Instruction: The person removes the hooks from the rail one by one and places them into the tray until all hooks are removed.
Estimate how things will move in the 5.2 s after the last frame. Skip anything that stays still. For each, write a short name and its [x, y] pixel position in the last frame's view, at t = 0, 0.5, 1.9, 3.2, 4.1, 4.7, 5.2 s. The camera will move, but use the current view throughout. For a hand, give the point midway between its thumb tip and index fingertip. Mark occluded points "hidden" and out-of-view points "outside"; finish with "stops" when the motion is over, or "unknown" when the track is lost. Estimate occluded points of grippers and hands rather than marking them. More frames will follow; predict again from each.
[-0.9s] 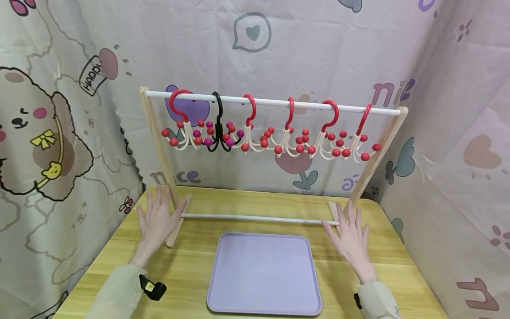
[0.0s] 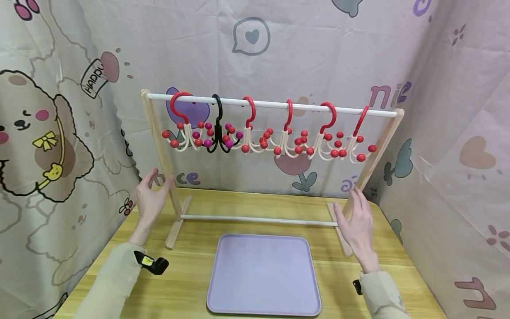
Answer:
red and cream multi-prong hook: [354, 142] [354, 142] [354, 142] [356, 136] [357, 137] [358, 135] [360, 131]
left hand: [155, 173] [153, 161] [154, 146] stops
right hand: [340, 198] [346, 186] [361, 141] [357, 123] [359, 123] [362, 121] [365, 117]

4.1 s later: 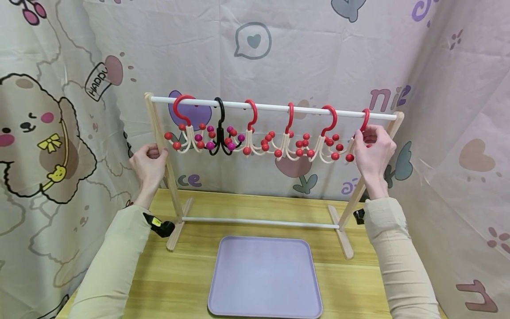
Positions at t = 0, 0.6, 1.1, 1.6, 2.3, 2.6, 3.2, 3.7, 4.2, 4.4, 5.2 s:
red and cream multi-prong hook: [357, 139] [359, 138] [361, 134] [364, 131] [369, 140] [372, 149] [363, 170] [331, 195] [294, 218] [282, 224] [247, 240]
right hand: [359, 126] [362, 124] [365, 120] [370, 117] [381, 127] [387, 137] [378, 162] [341, 189] [299, 211] [285, 217] [247, 235]

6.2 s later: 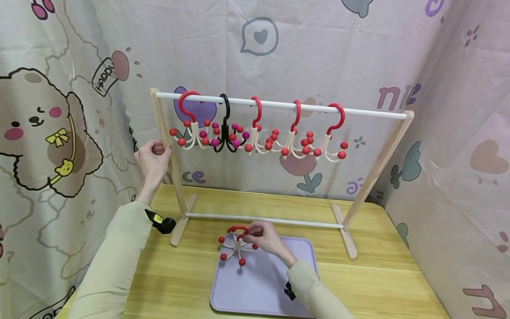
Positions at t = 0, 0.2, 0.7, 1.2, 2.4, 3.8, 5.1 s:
right hand: [238, 239] [238, 238] [239, 237] [238, 237] [250, 215] [306, 166] [339, 132]

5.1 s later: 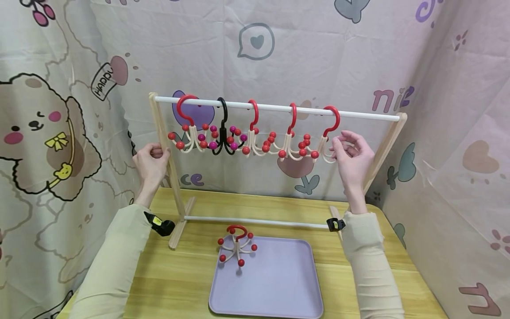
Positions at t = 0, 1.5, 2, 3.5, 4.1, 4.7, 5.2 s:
red and cream multi-prong hook: [324, 142] [325, 141] [325, 141] [331, 136] [333, 149] [322, 175] [307, 195]
right hand: [335, 134] [328, 125] [329, 126] [339, 127] [341, 144] [331, 171] [314, 192]

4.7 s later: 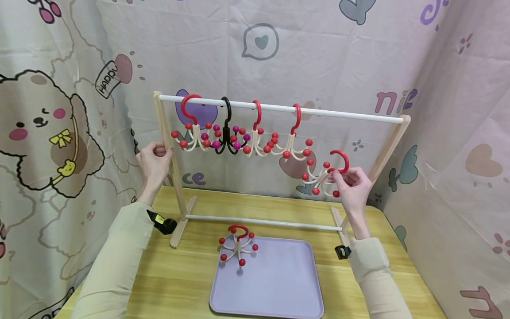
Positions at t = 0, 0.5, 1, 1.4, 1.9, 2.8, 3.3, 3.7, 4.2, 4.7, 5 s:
red and cream multi-prong hook: [325, 175] [309, 196] [295, 214] [285, 227] [275, 236] [269, 245] stops
right hand: [334, 172] [317, 193] [300, 211] [288, 223] [278, 232] [269, 241] [267, 243] stops

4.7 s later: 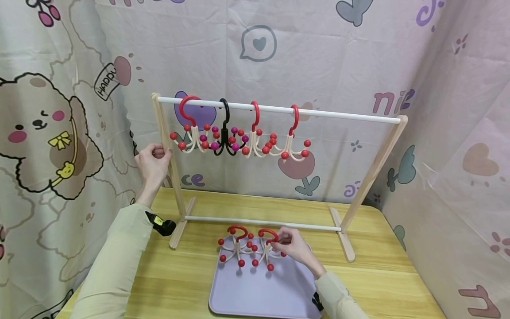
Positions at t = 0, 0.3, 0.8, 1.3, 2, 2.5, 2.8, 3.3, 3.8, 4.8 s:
right hand: [267, 246] [268, 247] [267, 242] [272, 225] [284, 192] [286, 170] [288, 156] [289, 140] [290, 130] [288, 125]

